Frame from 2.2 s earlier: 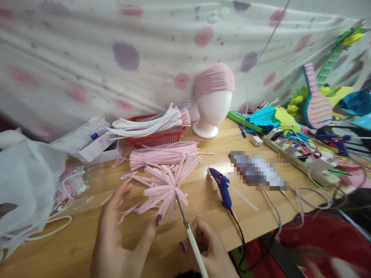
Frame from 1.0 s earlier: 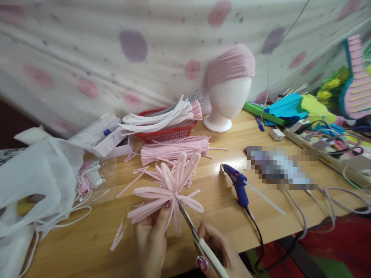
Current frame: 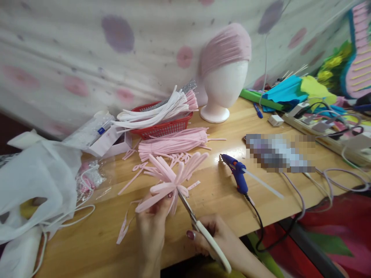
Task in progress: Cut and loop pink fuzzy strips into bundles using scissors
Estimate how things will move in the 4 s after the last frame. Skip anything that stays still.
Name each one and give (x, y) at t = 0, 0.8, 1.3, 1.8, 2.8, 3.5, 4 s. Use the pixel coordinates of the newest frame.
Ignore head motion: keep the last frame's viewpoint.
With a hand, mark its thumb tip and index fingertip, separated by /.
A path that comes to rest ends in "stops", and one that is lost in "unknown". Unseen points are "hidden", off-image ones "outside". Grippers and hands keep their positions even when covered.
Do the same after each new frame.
pink looped pipe-cleaner bundle: (172, 184) (175, 183) (174, 165) (173, 160) (157, 176) (173, 194) (181, 200)
white-handled scissors: (197, 222) (198, 223) (192, 201) (194, 199) (196, 209) (208, 229) (208, 229)
left hand: (172, 192)/(169, 188) (175, 190)/(169, 188) (214, 220)/(198, 196) (208, 210)/(203, 197) (158, 176)/(155, 175) (177, 193)/(174, 196) (187, 204)/(184, 211)
right hand: (181, 236)/(198, 247) (192, 239)/(207, 248) (193, 218)/(198, 222) (195, 218)/(202, 220) (188, 221)/(203, 225) (201, 207)/(196, 212) (193, 206)/(193, 221)

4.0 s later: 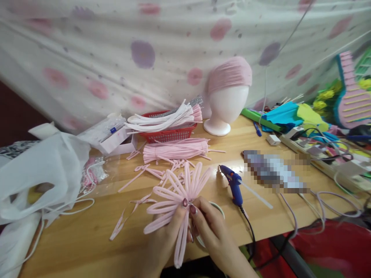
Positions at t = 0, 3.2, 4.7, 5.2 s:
pink looped pipe-cleaner bundle: (180, 201) (184, 189) (155, 196) (155, 196)
pink pipe-cleaner loop piece: hidden (246, 220) (198, 234) (208, 241)
left hand: (185, 205)/(181, 212) (190, 207)/(178, 224) (186, 215)/(187, 231) (181, 219)/(194, 218)
right hand: (190, 206)/(189, 222) (206, 206)/(204, 230) (200, 233)/(197, 241) (202, 222)/(197, 235)

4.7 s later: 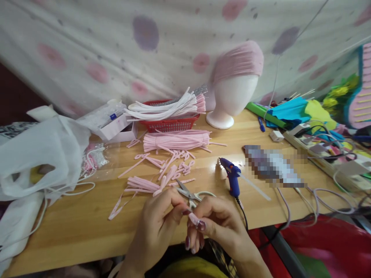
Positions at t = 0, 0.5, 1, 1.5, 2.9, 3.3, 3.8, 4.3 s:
pink pipe-cleaner loop piece: (194, 220) (203, 226) (204, 228) (207, 221) (196, 174) stops
left hand: (184, 201)/(183, 216) (178, 205)/(191, 205) (182, 204)/(192, 205) (178, 194)/(188, 192) (156, 232)/(165, 223) outside/(197, 265) (88, 261)/(90, 258) (150, 214)/(134, 190)
right hand: (197, 218)/(193, 226) (199, 209)/(193, 220) (194, 210)/(193, 220) (211, 214)/(202, 219) (148, 233)/(144, 219) (201, 222)/(194, 236) unknown

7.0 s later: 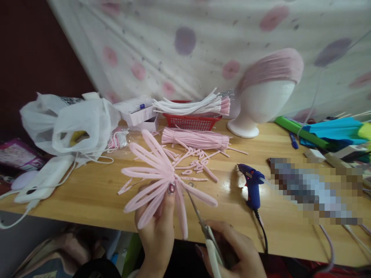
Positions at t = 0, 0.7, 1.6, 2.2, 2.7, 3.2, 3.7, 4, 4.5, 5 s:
pink looped pipe-cleaner bundle: (162, 181) (185, 193) (190, 197) (134, 171) (151, 163) stops
pink pipe-cleaner loop piece: hidden hidden hidden (224, 190) (209, 185) (191, 181) (199, 190) (195, 191) (200, 194) (197, 194)
left hand: (171, 186)/(169, 183) (196, 198)/(195, 205) (202, 204)/(198, 235) (155, 172)/(153, 177) (155, 185)/(157, 176) (201, 193)/(198, 194) (187, 199)/(193, 197) (186, 202)/(197, 202) (178, 200)/(190, 197) (189, 206)/(199, 209)

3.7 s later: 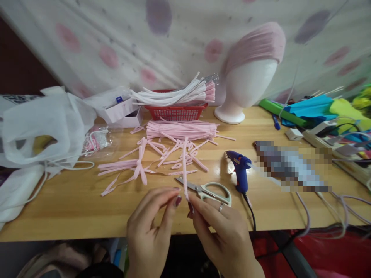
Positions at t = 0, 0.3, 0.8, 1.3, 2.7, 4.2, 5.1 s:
white-handled scissors: (203, 191) (203, 191) (203, 191) (203, 191) (203, 191) (208, 219) (209, 221)
pink pipe-cleaner loop piece: (186, 185) (183, 187) (188, 189) (185, 190) (178, 193) (195, 194) (191, 188)
left hand: (175, 197)/(180, 194) (174, 200)/(185, 198) (166, 199)/(178, 194) (177, 205)/(188, 205) (180, 194)/(186, 194) (190, 212)/(201, 224) (187, 218)/(205, 217)
right hand: (196, 208)/(179, 195) (195, 211)/(177, 196) (198, 213)/(181, 203) (197, 213)/(183, 206) (204, 205)/(192, 200) (208, 232)/(209, 218) (207, 234)/(210, 219)

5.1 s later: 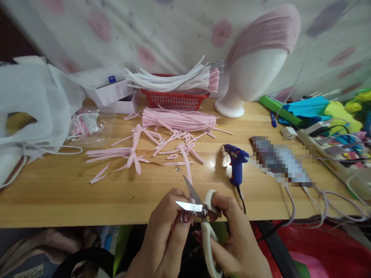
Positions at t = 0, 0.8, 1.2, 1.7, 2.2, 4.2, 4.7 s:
white-handled scissors: (205, 212) (213, 205) (208, 186) (202, 185) (195, 194) stops
pink pipe-cleaner loop piece: (189, 179) (186, 186) (179, 179) (165, 178) (190, 190) (179, 209) (204, 174)
left hand: (184, 209)/(202, 208) (176, 203)/(188, 213) (171, 198)/(181, 196) (162, 196)/(167, 191) (185, 206)/(188, 216) (156, 236)/(151, 201) unknown
right hand: (201, 224)/(206, 209) (206, 207)/(215, 210) (205, 195)/(213, 192) (203, 197)/(208, 188) (209, 197)/(194, 184) (177, 228)/(171, 237) (209, 186)/(200, 182)

